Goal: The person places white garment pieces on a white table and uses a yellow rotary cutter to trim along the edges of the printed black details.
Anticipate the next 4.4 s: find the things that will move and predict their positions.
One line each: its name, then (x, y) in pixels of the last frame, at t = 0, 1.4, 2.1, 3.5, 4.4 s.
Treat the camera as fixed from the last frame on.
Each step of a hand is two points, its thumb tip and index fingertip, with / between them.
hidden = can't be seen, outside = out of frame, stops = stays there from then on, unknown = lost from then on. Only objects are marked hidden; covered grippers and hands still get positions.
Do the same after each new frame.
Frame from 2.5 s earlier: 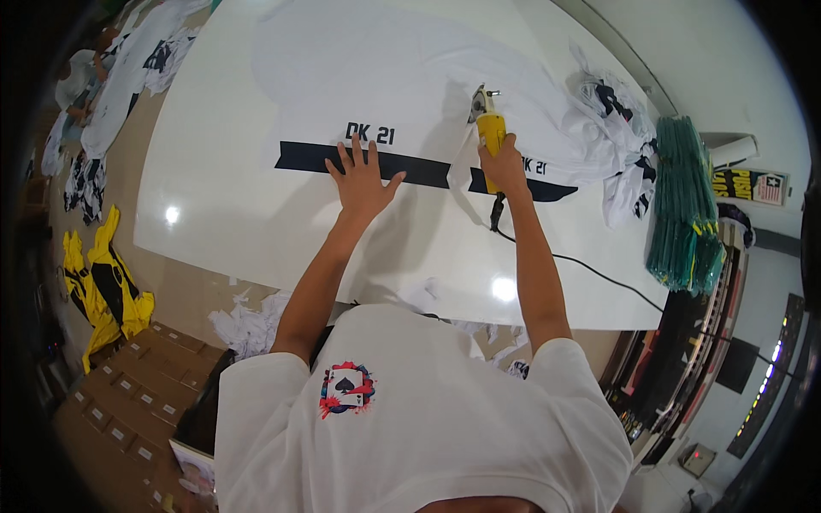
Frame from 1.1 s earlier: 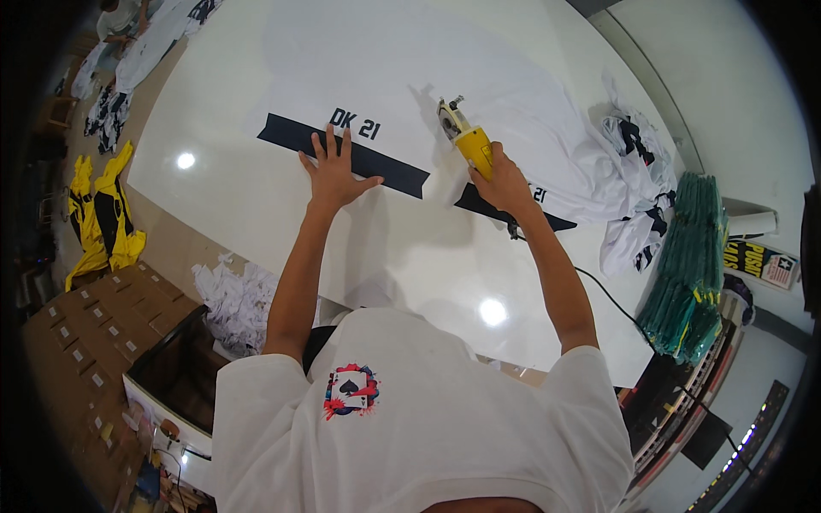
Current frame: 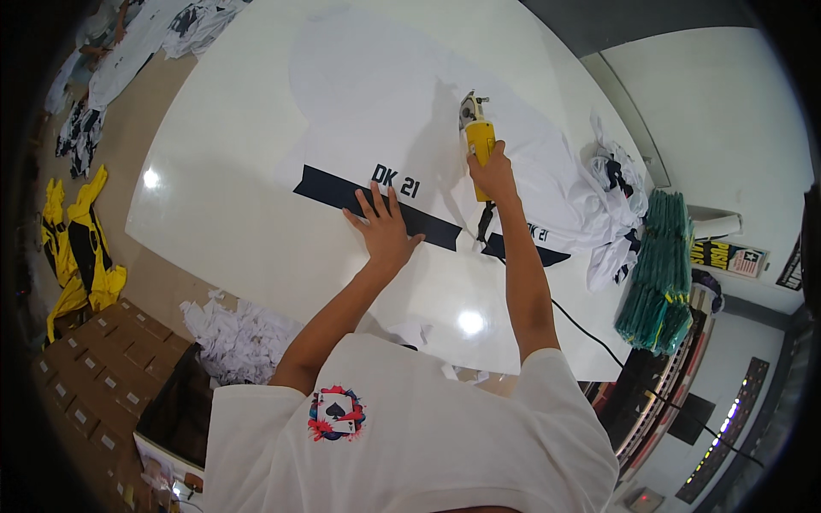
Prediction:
yellow rotary cutter: (480, 139) (457, 234) (435, 203) (433, 156) (519, 278)
white garment piece with black stripe and DK 21 print: (391, 135) (323, 181) hidden hidden (342, 188)
left hand: (420, 239)/(388, 189) (294, 257)/(281, 200) unknown
right hand: (470, 154)/(493, 151) (459, 252)/(479, 232) (431, 228)/(454, 212) (416, 173)/(446, 172) (508, 292)/(518, 290)

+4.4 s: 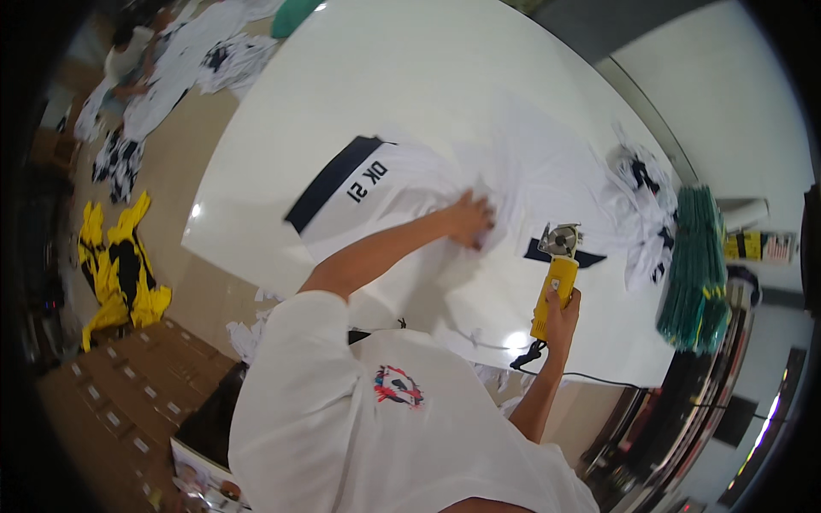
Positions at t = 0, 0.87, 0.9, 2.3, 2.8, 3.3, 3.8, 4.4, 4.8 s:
yellow rotary cutter: (559, 276) (517, 255) (515, 254) (464, 281) (462, 271) (448, 253) (430, 231) (405, 194) (393, 168)
white garment piece with black stripe and DK 21 print: (391, 205) (360, 204) (360, 200) (353, 195) (351, 194) (346, 194) (341, 194) stops
left hand: (475, 246)/(489, 218) (395, 160)/(389, 131) (391, 151)/(385, 123) (368, 268)/(327, 217) (368, 268)/(328, 217) unknown
right hand: (550, 289)/(559, 288) (510, 270)/(523, 265) (507, 270)/(521, 264) (464, 303)/(482, 277) (463, 293)/(479, 268) (451, 277)/(467, 251) (431, 254)/(448, 232) (404, 218)/(423, 203) (388, 192)/(412, 179)

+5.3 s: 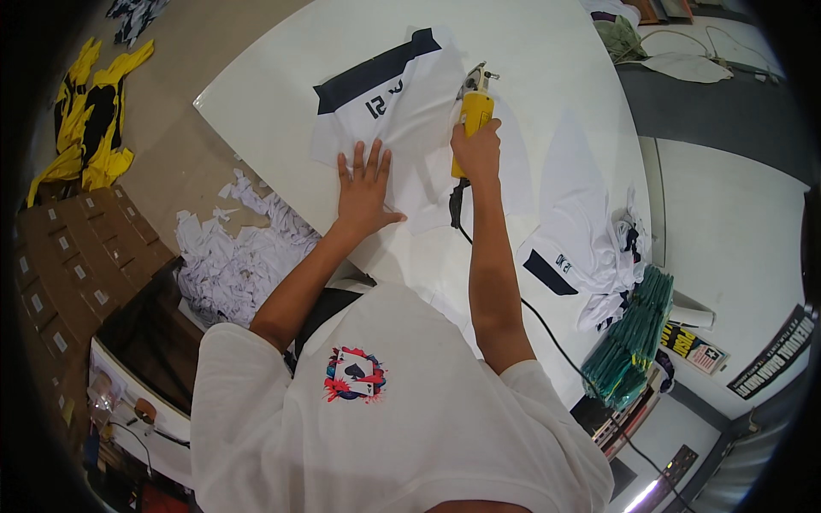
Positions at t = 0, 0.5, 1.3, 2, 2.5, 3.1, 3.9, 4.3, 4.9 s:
yellow rotary cutter: (475, 113) (515, 158) (475, 250) (478, 216) (477, 180) (472, 165) (495, 155) (524, 216) (544, 293)
white garment piece with black stripe and DK 21 print: (395, 123) (394, 141) (379, 163) (376, 161) (376, 159) (376, 156) (376, 155) (367, 135) (373, 69)
left hand: (400, 220)/(386, 152) (352, 227)/(370, 161) (355, 233)/(386, 163) (356, 234)/(388, 164) unknown
right hand: (458, 127)/(485, 128) (497, 165)/(518, 169) (456, 263)/(480, 249) (458, 227)/(483, 216) (458, 192)/(481, 187) (452, 180)/(476, 180) (477, 165)/(502, 170) (515, 225)/(527, 226) (524, 296)/(527, 296)

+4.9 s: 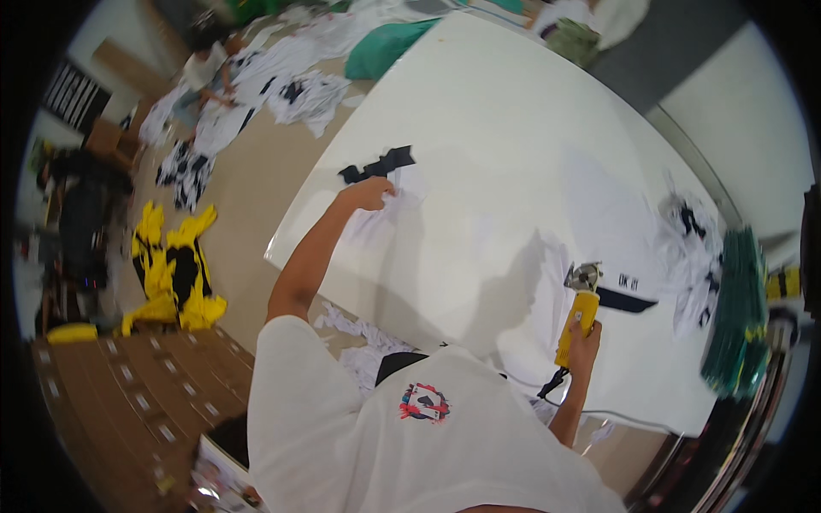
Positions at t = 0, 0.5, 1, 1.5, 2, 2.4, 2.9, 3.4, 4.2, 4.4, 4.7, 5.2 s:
yellow rotary cutter: (582, 310) (618, 335) (618, 371) (631, 337) (621, 319) (634, 323) (634, 323) (634, 323) (627, 322) (626, 323) (601, 340) (580, 348)
white garment piece with black stripe and DK 21 print: (382, 192) (364, 122) stops
white garment piece with black stripe and DK 21 print: (616, 244) (616, 244) (599, 227) (559, 201) (551, 212) (558, 237) (514, 248) (594, 148) (549, 192) (549, 196) (537, 200) (536, 203)
wide white fabric offcut: (539, 314) (568, 293) hidden hidden hidden hidden hidden hidden hidden hidden hidden hidden
left hand: (375, 200)/(386, 187) (519, 257)/(519, 236) (564, 239)/(565, 219) (505, 200)/(504, 169) (481, 263)/(482, 246) (543, 272)/(542, 268) (451, 168)/(461, 163) (447, 87)/(467, 74) (442, 244)/(438, 216) (438, 251)/(432, 223) (436, 255)/(429, 228) (435, 254)/(421, 226)
right hand: (574, 321)/(582, 321) (598, 341)/(600, 345) (603, 375)/(604, 381) (611, 344)/(614, 348) (613, 321)/(608, 329) (552, 296)/(576, 278) (609, 266)/(608, 253) (699, 246)/(708, 223) (619, 320)/(625, 328) (617, 322)/(616, 328) (589, 351)/(601, 348) (571, 368)/(591, 354)

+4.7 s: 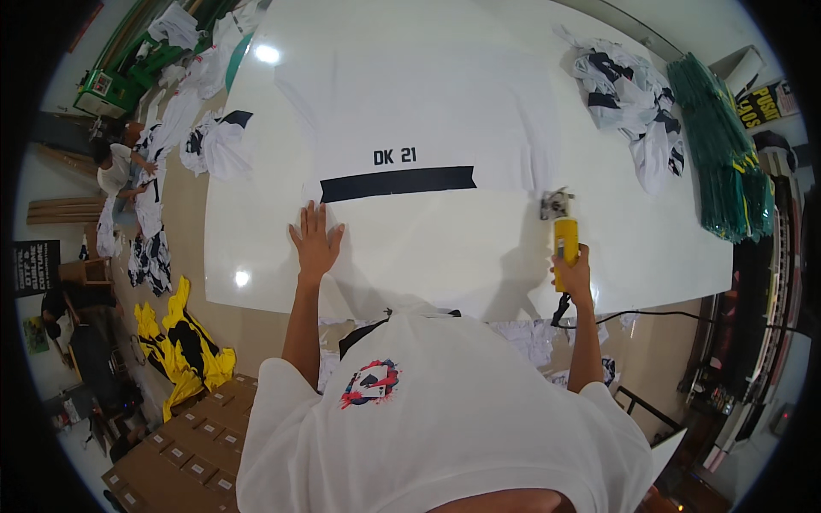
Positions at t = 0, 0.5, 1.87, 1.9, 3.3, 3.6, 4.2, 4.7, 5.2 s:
yellow rotary cutter: (564, 236) (541, 255) (499, 207) (499, 206) (498, 156) (510, 158) (511, 146) (497, 136) (473, 122)
white garment piece with black stripe and DK 21 print: (404, 122) (404, 126) (399, 129) (398, 129) (392, 125) (389, 121) (390, 129) stops
right hand: (556, 254)/(571, 244) (538, 281)/(557, 258) (501, 234)/(518, 208) (501, 233)/(518, 208) (495, 179)/(518, 165) (516, 184)/(528, 161) (529, 170)/(527, 141) (516, 159)/(513, 131) (491, 149)/(493, 124)

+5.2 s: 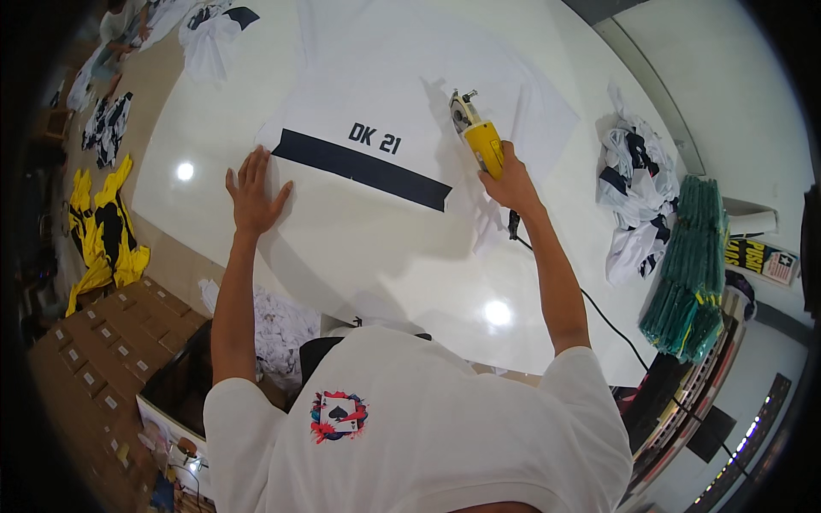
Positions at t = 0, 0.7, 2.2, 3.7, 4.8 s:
yellow rotary cutter: (482, 141) (473, 106) (520, 227) (405, 195) (425, 133)
white garment piece with black stripe and DK 21 print: (385, 96) (379, 92) (309, 168) (298, 172) (292, 163)
long white fabric offcut strip: (532, 135) (532, 135) (488, 295) (500, 277) (500, 277)
left hand: (286, 183)/(266, 151) (292, 185)/(270, 153) (248, 230)/(234, 163) (288, 246)/(277, 175) (293, 246)/(278, 178)
right hand: (484, 174)/(500, 149) (464, 132)/(492, 114) (501, 243)/(529, 230) (400, 226)/(428, 197) (406, 159)/(441, 154)

